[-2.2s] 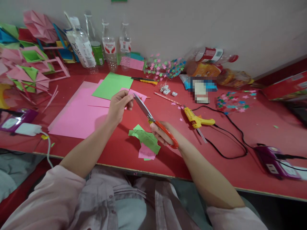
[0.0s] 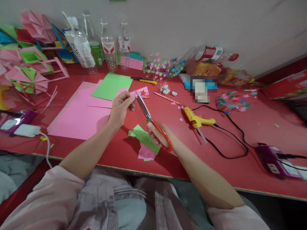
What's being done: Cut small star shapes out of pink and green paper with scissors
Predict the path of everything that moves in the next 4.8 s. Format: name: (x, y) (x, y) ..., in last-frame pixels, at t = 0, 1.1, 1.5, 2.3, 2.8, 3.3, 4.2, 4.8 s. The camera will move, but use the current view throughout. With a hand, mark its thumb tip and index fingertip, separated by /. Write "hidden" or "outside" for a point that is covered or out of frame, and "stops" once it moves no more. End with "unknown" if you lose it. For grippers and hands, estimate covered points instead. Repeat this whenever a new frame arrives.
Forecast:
pink paper strip with star cutouts: (141, 93) (141, 92) (139, 95) (129, 91) (132, 92) stops
left hand: (134, 97)/(131, 102) (134, 96)/(130, 101) (130, 92)/(128, 98) (129, 91)/(129, 97) (131, 91)/(130, 98) (131, 92)/(131, 98) (131, 94)/(130, 99) (131, 95)/(129, 99)

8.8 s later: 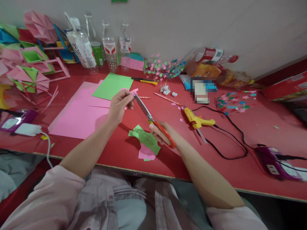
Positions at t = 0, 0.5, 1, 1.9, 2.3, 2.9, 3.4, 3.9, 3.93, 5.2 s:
pink paper strip with star cutouts: (134, 92) (134, 92) (135, 91) (134, 93) (134, 94) (134, 94) (135, 94) (134, 94) (134, 94) (136, 98)

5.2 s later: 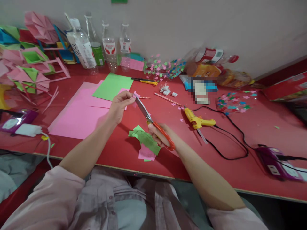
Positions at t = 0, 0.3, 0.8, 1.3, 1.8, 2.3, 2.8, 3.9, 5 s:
red and yellow handled scissors: (152, 121) (152, 122) (152, 121) (152, 121) (159, 115) (165, 110) (182, 103) (173, 107) (171, 107)
pink paper strip with star cutouts: (136, 98) (135, 99) (135, 100) (135, 100) (140, 105) (153, 119) (166, 111) (162, 115) (152, 147)
green paper strip: (148, 141) (148, 141) (148, 141) (148, 141) (148, 141) (148, 141) (148, 141) (147, 140) (151, 121)
left hand: (135, 99)/(131, 100) (135, 99)/(131, 101) (135, 100)/(131, 101) (135, 100)/(130, 101) (141, 105)/(137, 106) (152, 118)/(149, 119) (148, 114)/(146, 116) (143, 135)/(146, 128) (148, 119)/(143, 116)
right hand: (144, 122)/(151, 133) (143, 122)/(153, 133) (143, 123)/(151, 133) (144, 123)/(154, 132) (150, 117)/(156, 125) (155, 117)/(157, 119) (168, 107)/(173, 113) (162, 112)/(169, 117) (160, 113)/(164, 121)

